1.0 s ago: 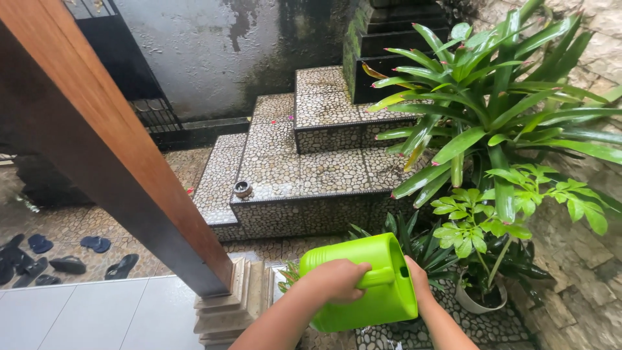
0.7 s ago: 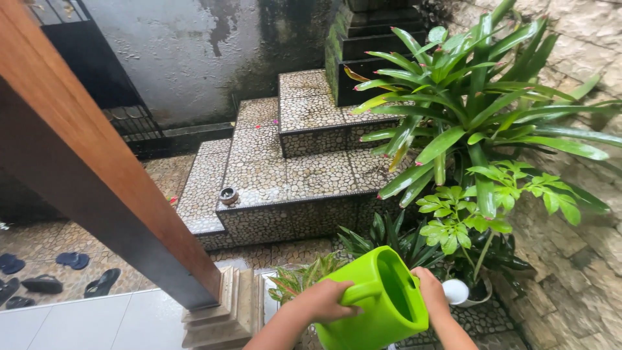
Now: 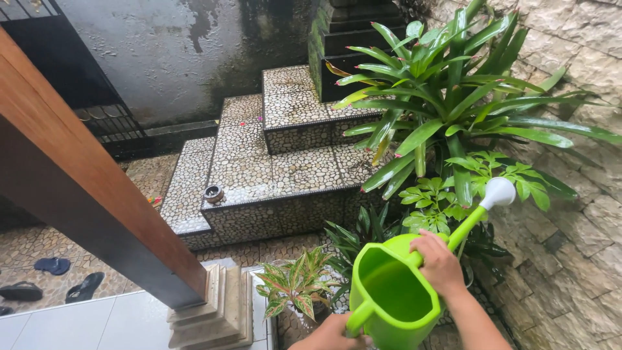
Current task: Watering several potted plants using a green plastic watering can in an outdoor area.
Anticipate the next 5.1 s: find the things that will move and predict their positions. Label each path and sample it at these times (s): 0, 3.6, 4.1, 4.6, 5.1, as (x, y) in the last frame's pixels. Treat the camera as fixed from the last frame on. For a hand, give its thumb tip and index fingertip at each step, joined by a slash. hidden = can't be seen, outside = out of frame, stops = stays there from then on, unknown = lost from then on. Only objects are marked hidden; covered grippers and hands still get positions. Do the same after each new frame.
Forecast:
green plastic watering can: (397, 292) (288, 292) (263, 307) (268, 304) (273, 304)
right hand: (426, 255)/(413, 253) (300, 260)/(296, 264) (272, 270)/(279, 269) (291, 263)/(293, 258) (299, 266)/(303, 267)

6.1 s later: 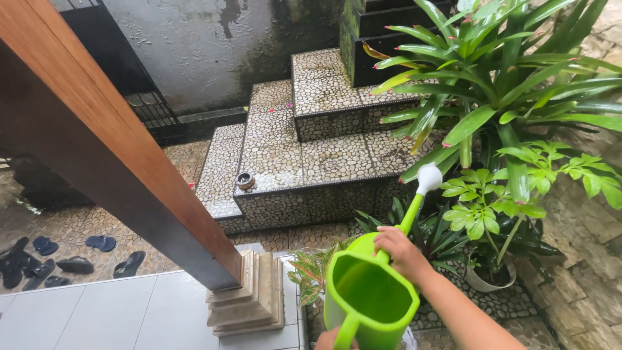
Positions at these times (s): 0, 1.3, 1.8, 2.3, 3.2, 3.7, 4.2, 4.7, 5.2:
green plastic watering can: (370, 294) (401, 277) (420, 287) (473, 279) (500, 282) (493, 285) (436, 300) (386, 297) (381, 277)
left hand: (354, 343)/(352, 348) (405, 296)/(400, 280) unknown
right hand: (376, 257)/(377, 254) (428, 258)/(428, 246) (425, 268)/(434, 262) (499, 269)/(507, 261) (538, 281)/(543, 269) (536, 282)/(537, 264) (449, 296)/(437, 282) (409, 283)/(403, 272) (418, 269)/(419, 253)

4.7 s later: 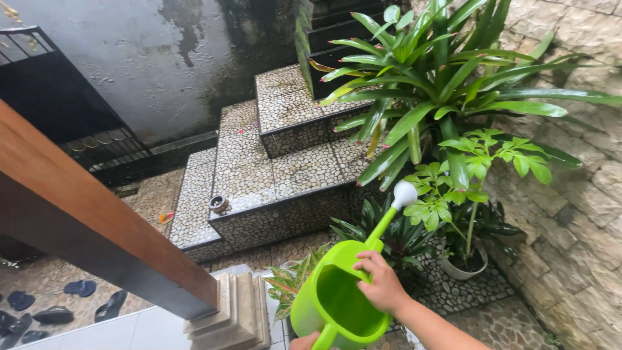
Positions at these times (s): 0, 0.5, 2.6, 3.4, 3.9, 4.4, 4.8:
green plastic watering can: (342, 299) (338, 280) (241, 286) (249, 293) (287, 289) (297, 280) (305, 269)
left hand: (339, 348)/outside (358, 315)/(340, 300) (245, 319)/(240, 305) (260, 328)/(248, 312) (274, 325)/(262, 316) (291, 305)/(284, 295) (313, 305)/(298, 289)
right hand: (361, 282)/(355, 272) (375, 268)/(376, 251) (276, 275)/(275, 264) (287, 289)/(290, 273) (300, 274)/(296, 260) (331, 261)/(330, 245) (349, 263)/(351, 250)

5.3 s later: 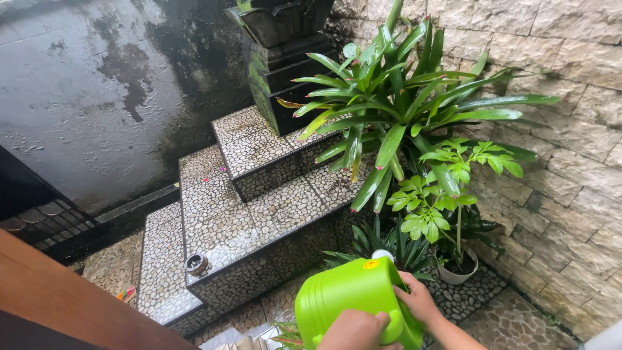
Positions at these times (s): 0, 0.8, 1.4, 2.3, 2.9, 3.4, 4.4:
green plastic watering can: (358, 305) (429, 308) (454, 270) (455, 275) (436, 311) (382, 333) (378, 324)
left hand: (400, 348)/(373, 331) outside/(414, 338) (494, 304)/(467, 303) (486, 293)/(464, 285) outside outside (412, 349)/(391, 341)
right hand: (390, 283)/(387, 272) (430, 282)/(433, 278) (476, 246)/(474, 241) (478, 251)/(479, 250) (438, 283)/(437, 276) (398, 302)/(391, 292) (399, 295)/(404, 294)

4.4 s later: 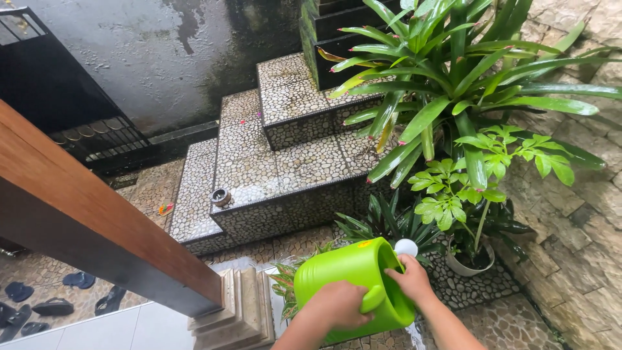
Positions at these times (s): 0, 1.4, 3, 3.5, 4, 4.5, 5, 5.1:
green plastic watering can: (355, 289) (263, 312) (268, 293) (292, 296) (261, 311) (256, 320) (271, 318) (277, 315)
left hand: (373, 317)/(358, 305) outside/(257, 346) (273, 318)/(260, 306) unknown
right hand: (386, 269)/(391, 269) (291, 290)/(285, 271) (304, 277)/(306, 256) (297, 284)/(294, 277) (279, 281)/(278, 274) (290, 290)/(291, 280) (309, 289)/(307, 279) (315, 286)/(312, 279)

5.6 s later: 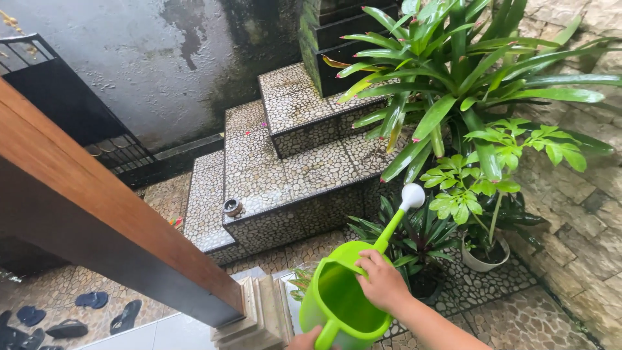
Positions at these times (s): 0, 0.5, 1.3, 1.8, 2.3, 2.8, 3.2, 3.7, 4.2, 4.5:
green plastic watering can: (349, 298) (358, 285) (381, 272) (392, 282) (453, 286) (485, 242) (494, 238) (491, 253) (466, 290) (415, 300)
left hand: (340, 349)/(325, 338) (360, 338)/(344, 333) (416, 307)/(393, 297) (422, 310)/(398, 297) (442, 332)/(438, 318) (503, 295)/(486, 279) (531, 272)/(526, 263) (525, 281)/(511, 267) (455, 338)/(450, 328) outside
right hand: (358, 275)/(357, 267) (373, 261)/(370, 252) (420, 251)/(415, 241) (429, 258)/(425, 255) (467, 257)/(467, 252) (521, 222)/(517, 213) (546, 229)/(549, 225) (539, 241)/(543, 239) (478, 269)/(476, 259) (429, 284)/(422, 269)

